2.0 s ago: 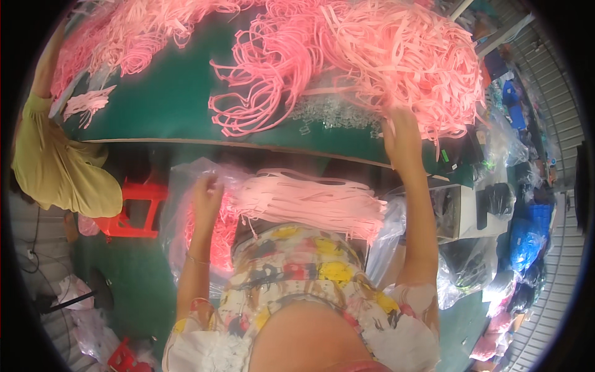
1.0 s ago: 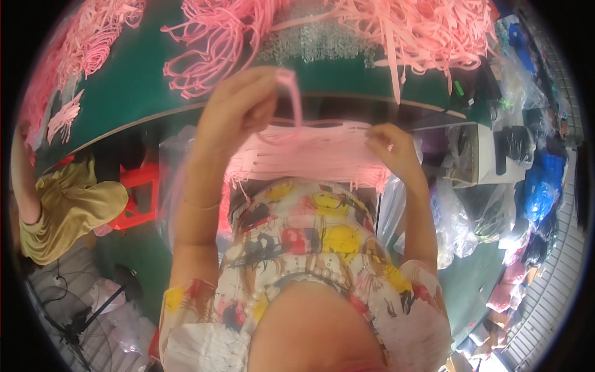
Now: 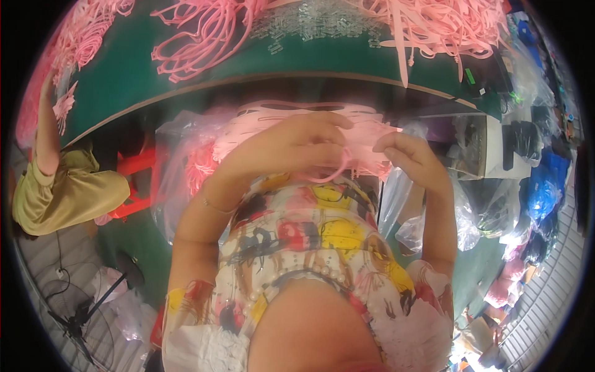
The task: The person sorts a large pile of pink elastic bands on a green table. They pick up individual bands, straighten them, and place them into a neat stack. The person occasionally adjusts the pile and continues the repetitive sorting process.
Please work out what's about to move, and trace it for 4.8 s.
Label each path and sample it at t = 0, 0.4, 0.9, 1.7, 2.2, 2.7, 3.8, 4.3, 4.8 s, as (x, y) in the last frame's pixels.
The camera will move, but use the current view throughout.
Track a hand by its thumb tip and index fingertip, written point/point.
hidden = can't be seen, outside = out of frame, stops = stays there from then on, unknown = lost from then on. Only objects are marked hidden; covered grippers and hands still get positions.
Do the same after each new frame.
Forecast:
narrow pink loop band: (337, 171) (342, 165) (311, 167) (304, 172) (295, 164) (249, 183) (247, 191) (260, 190) (260, 187)
flat light pink strap: (383, 149) (387, 152) (338, 144) (315, 143) (310, 135) (283, 138) (280, 155) (288, 162) (287, 159)
left hand: (338, 154)/(342, 147) (337, 146)/(344, 147) (302, 142)/(313, 139) (298, 144)/(303, 146) (287, 140)/(294, 140) (255, 147)/(260, 150) (253, 168)/(253, 176) (266, 175)/(267, 181) (268, 172)/(269, 180)
right hand: (387, 154)/(380, 150) (430, 168)/(417, 164) (342, 137)/(337, 144) (319, 138)/(317, 147) (315, 126)/(315, 122) (306, 131)/(305, 134) (317, 138)/(312, 142) (309, 117)/(304, 114) (289, 70)/(284, 58)

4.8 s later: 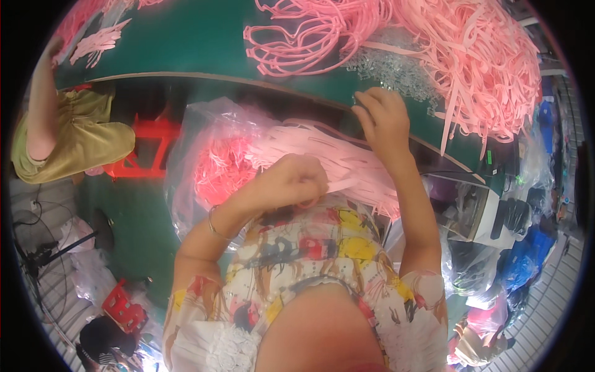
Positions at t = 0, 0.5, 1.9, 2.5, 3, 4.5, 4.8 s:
flat light pink strap: (340, 185) (341, 183) (330, 188) (341, 179) (337, 194) (330, 184) (326, 183)
small clear plastic buckle: hidden (353, 96) (324, 178) (326, 168) (323, 180) (325, 170) (326, 174)
left hand: (320, 191)/(317, 198) (317, 189)/(317, 195) (311, 188)/(312, 195) (316, 177)/(315, 184) (314, 191)/(312, 198) (324, 175)/(329, 165) (317, 179)/(326, 169)
right hand: (361, 108)/(362, 96) (361, 99)/(359, 90) (333, 180)/(328, 178) (333, 167)/(327, 161) (334, 186)/(322, 172) (336, 172)/(333, 172) (337, 180)/(336, 189)

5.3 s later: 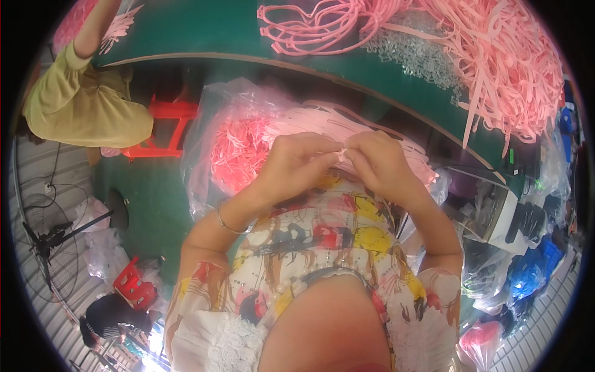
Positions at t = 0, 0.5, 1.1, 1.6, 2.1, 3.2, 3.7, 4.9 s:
narrow pink loop band: hidden hidden hidden (301, 186) hidden (370, 82) (369, 111) (363, 144)
flat light pink strap: (342, 156) (338, 154) (345, 169) (334, 153) (339, 143) (361, 121) (364, 133) (350, 132)
left hand: (332, 160)/(339, 148) (336, 160)/(335, 153) (341, 178)/(339, 171) (322, 153)/(318, 163) (334, 131)/(332, 124) (272, 98)/(297, 104) (349, 123)/(359, 130) (337, 119)/(348, 127)
right hand: (351, 153)/(352, 149) (346, 159)/(348, 152) (346, 156)/(346, 167) (340, 153)/(338, 145) (347, 149)/(343, 148) (433, 154)/(417, 142) (372, 152)/(390, 101) (367, 157)/(368, 119)

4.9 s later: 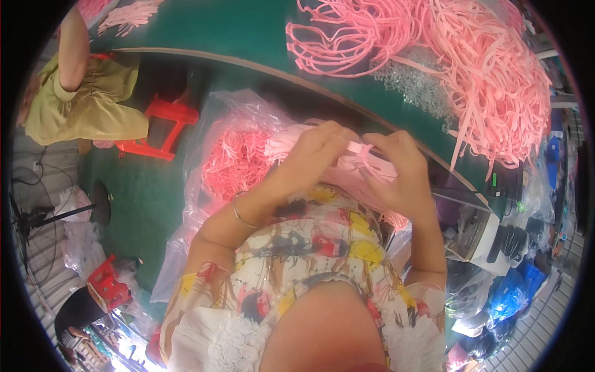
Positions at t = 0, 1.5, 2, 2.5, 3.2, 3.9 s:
flat light pink strap: (355, 148) (385, 175) (385, 168) (383, 171) (378, 169) hidden
left hand: (347, 135)/(353, 144) (368, 171)/(360, 171) (375, 137)/(359, 163) (374, 155)/(368, 157) (365, 154)/(364, 153) (373, 98)/(374, 91)
right hand: (368, 172)/(373, 138) (400, 188)/(398, 183) (396, 184)/(397, 183) (393, 186)/(396, 188) (392, 186)/(392, 181) (383, 187)/(388, 181)

